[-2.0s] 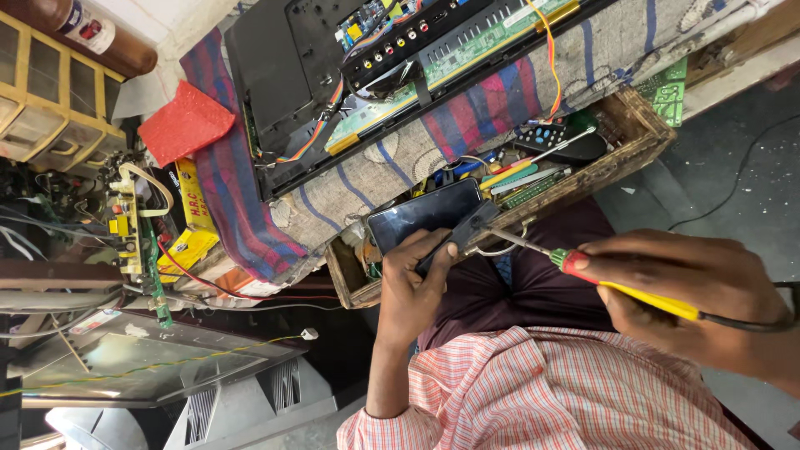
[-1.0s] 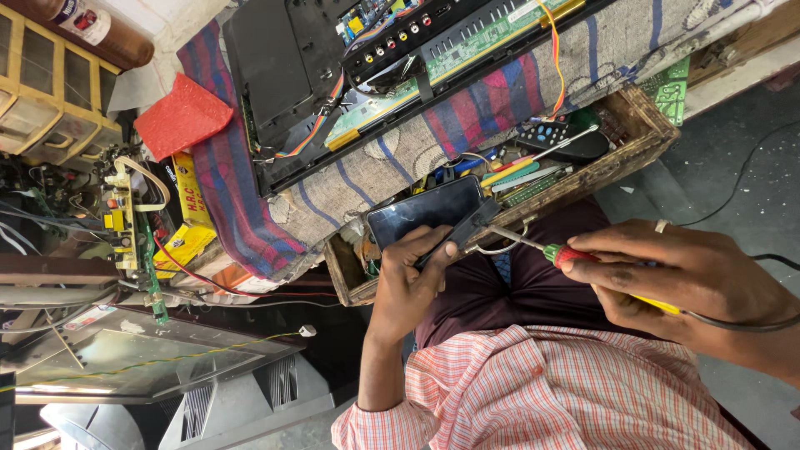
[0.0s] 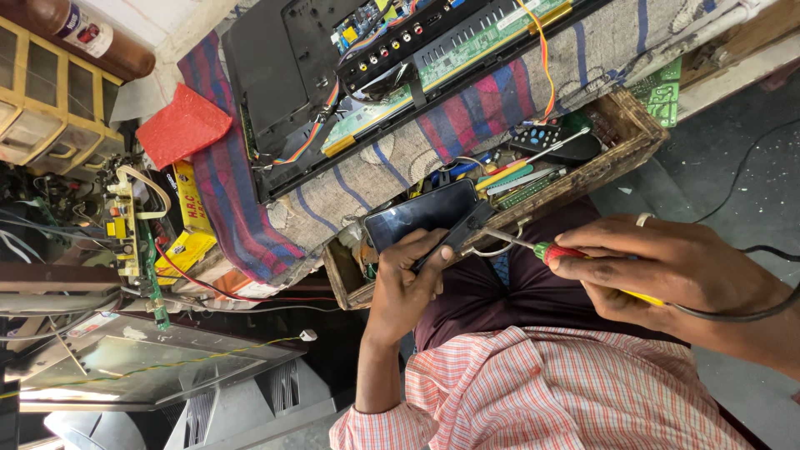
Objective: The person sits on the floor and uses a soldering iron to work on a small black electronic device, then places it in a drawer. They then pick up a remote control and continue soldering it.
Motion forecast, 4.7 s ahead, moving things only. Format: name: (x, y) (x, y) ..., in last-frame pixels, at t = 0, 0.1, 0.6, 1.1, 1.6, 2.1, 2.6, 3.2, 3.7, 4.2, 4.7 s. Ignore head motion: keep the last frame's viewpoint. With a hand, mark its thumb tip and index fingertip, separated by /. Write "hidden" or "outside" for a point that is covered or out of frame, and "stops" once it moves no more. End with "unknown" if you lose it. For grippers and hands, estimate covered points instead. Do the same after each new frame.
yellow and red soldering iron: (579, 264) (578, 262) (575, 261) (570, 260) (598, 262) (587, 259) (586, 258) (578, 255) (574, 253) stops
right hand: (588, 295)/(549, 261) (588, 297)/(549, 260) (589, 298)/(548, 259) (584, 295)/(544, 257) (610, 292)/(574, 262) (604, 283)/(564, 256) (600, 278)/(559, 256) (602, 287)/(556, 256) (597, 288)/(552, 253) (588, 284)/(549, 254) (584, 284)/(548, 254)

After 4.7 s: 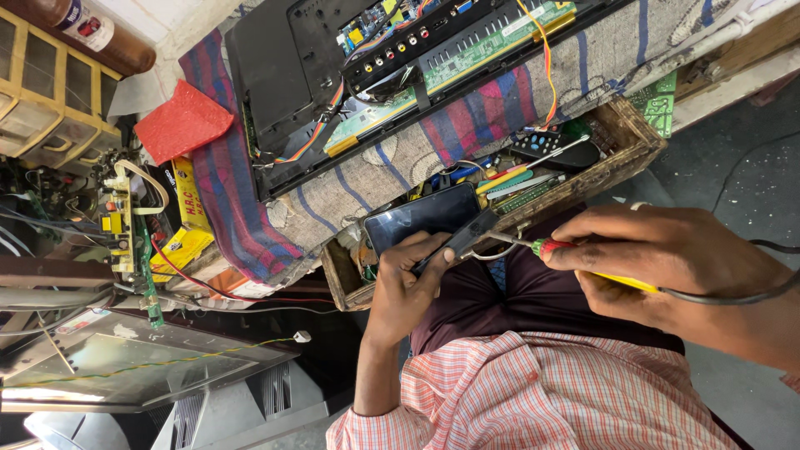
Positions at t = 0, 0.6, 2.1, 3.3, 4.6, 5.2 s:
yellow and red soldering iron: (570, 259) (564, 258) (586, 265) (574, 260) (575, 262) (614, 255)
right hand: (583, 289)/(548, 259) (585, 290)/(546, 259) (595, 286)/(568, 253) (586, 291)/(560, 252) (588, 291)/(561, 257) (638, 276)/(610, 245)

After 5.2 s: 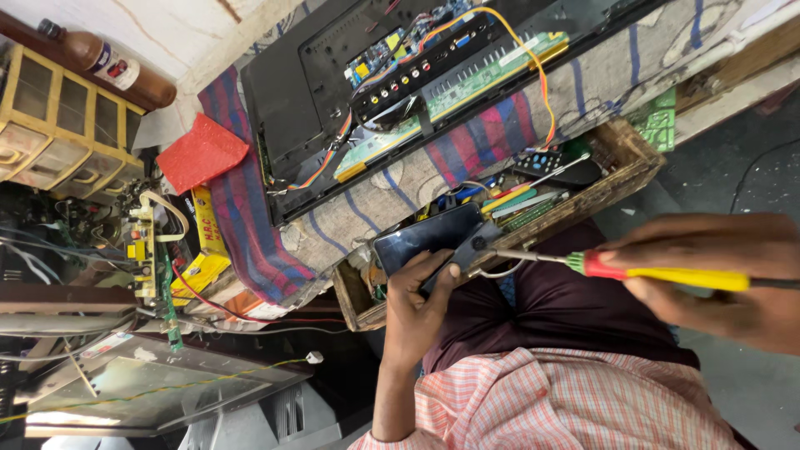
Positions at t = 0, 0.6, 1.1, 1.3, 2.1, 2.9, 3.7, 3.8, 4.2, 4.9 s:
yellow and red soldering iron: (619, 267) outside hidden hidden hidden hidden hidden hidden hidden hidden
dark grey plastic strip with a hole: (462, 257) (451, 244) (469, 242) (475, 247) (509, 255) (524, 282) (540, 296) (543, 298) (536, 311) (544, 304)
left hand: (455, 264)/(453, 250) (441, 257)/(435, 238) (476, 259)/(451, 225) (480, 263)/(458, 230) (501, 282)/(487, 251) (521, 303)/(508, 272) (539, 322)/(557, 317) (536, 324)/(559, 323) (517, 321)/(553, 351) (545, 329)/(550, 338)
right hand: (643, 289)/(614, 257) outside (637, 51)/(665, 2) (614, 153)/(627, 86) (531, 254)/(512, 218) (549, 277)/(533, 255) (556, 295)/(562, 272) (556, 299)/(562, 279) (554, 316)/(549, 297) (560, 307)/(557, 284)

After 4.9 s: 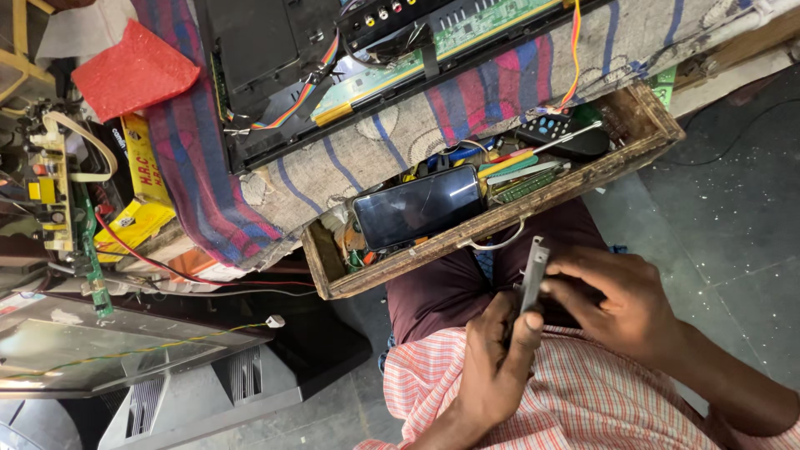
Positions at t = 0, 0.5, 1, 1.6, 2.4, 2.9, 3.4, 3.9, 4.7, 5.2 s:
dark grey plastic strip with a hole: (531, 285) (536, 302) (481, 296) (477, 291) (370, 291) (293, 287) (251, 301) (302, 282) (430, 293) (452, 331)
black smartphone: (419, 207) (419, 207) (419, 207) (419, 207) (452, 288) (411, 303) (370, 303) (408, 287) (403, 280) (421, 282)
wooden drawer: (494, 190) (494, 190) (494, 190) (494, 190) (519, 226) (496, 240) stops
orange-handled blade: hidden hidden hidden hidden hidden hidden hidden hidden (556, 271) (526, 318)
long yellow and green screwdriver: (498, 166) (498, 166) (498, 166) (498, 166) (498, 166) (514, 268) (498, 267) (475, 293) stops
rounded grey remote with blue buttons: (562, 135) (562, 135) (562, 135) (562, 135) (562, 135) (573, 221) (567, 233) (560, 251) stops
left hand: (534, 313)/(534, 321) (523, 314)/(537, 333) (460, 291)/(492, 329) (458, 297)/(491, 319) (413, 310)/(373, 299) (370, 307)/(335, 305) (313, 301)/(288, 310) (355, 289)/(335, 296) (427, 313)/(405, 294) (467, 350)/(459, 321)
right hand: (545, 289)/(546, 265) (575, 309)/(551, 287) (584, 271)/(577, 259) (495, 279)/(484, 238) (563, 326)/(552, 294) (616, 276)/(600, 244) (573, 253)/(545, 239) (451, 362)/(442, 335) (601, 297)/(575, 268) (544, 354)/(513, 286)

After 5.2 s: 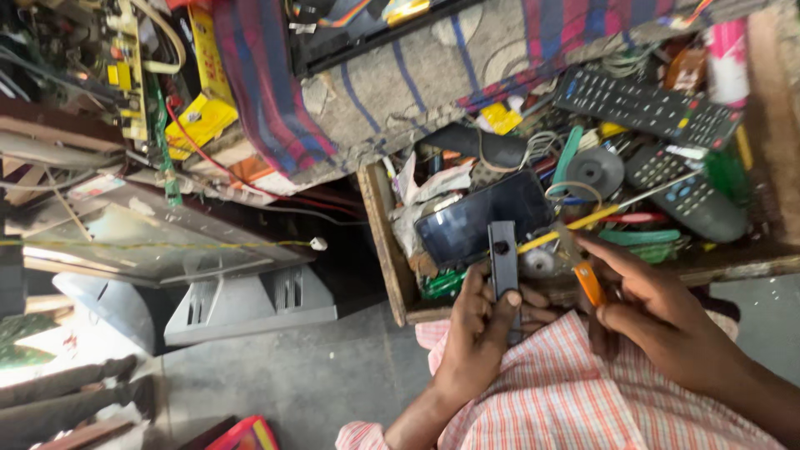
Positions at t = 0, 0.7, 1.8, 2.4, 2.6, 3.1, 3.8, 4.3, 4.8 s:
dark grey plastic strip with a hole: (505, 278) (508, 286) (503, 288) (509, 288) (504, 284) (503, 287) (475, 292) (504, 321) (517, 306)
orange-handled blade: (586, 278) (538, 281) (545, 291) (545, 290) (540, 292) (540, 285) (550, 263) (580, 283) (559, 291)
left hand: (519, 299)/(514, 269) (514, 295)/(514, 280) (511, 290)/(516, 282) (518, 289)/(518, 283) (511, 286)/(520, 283) (508, 288)/(519, 284) (454, 270)/(520, 284) (483, 298)/(536, 298) (490, 287)/(534, 310)
right hand: (601, 318)/(578, 243) (540, 291)/(526, 246) (547, 300)/(523, 270) (543, 308)/(522, 281) (542, 305)/(520, 279) (547, 296)/(529, 269) (565, 270)/(547, 245) (586, 290)/(577, 268) (556, 304)/(547, 267)

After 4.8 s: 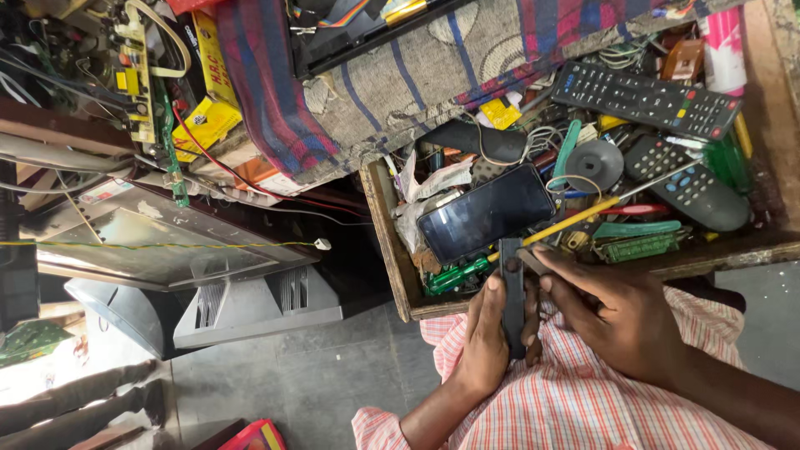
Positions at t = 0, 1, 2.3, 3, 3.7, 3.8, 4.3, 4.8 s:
dark grey plastic strip with a hole: (512, 295) (510, 296) (507, 299) (509, 303) (512, 305) (513, 307) stops
orange-handled blade: (554, 279) (546, 277) (543, 290) (547, 289) (551, 287) (554, 288) (558, 279) hidden
left hand: (484, 277)/(530, 299) (486, 277)/(528, 298) (480, 274)/(528, 300) (485, 275)/(522, 310) (490, 272)/(524, 320) (495, 275)/(525, 324) (500, 275)/(525, 327) (508, 282)/(536, 320)
right hand: (552, 292)/(541, 255) (540, 290)/(527, 266) (548, 305)/(522, 284) (558, 310)/(530, 295) (559, 307)/(522, 279) (567, 307)/(524, 285) (572, 295)/(542, 283) (582, 296)/(550, 297)

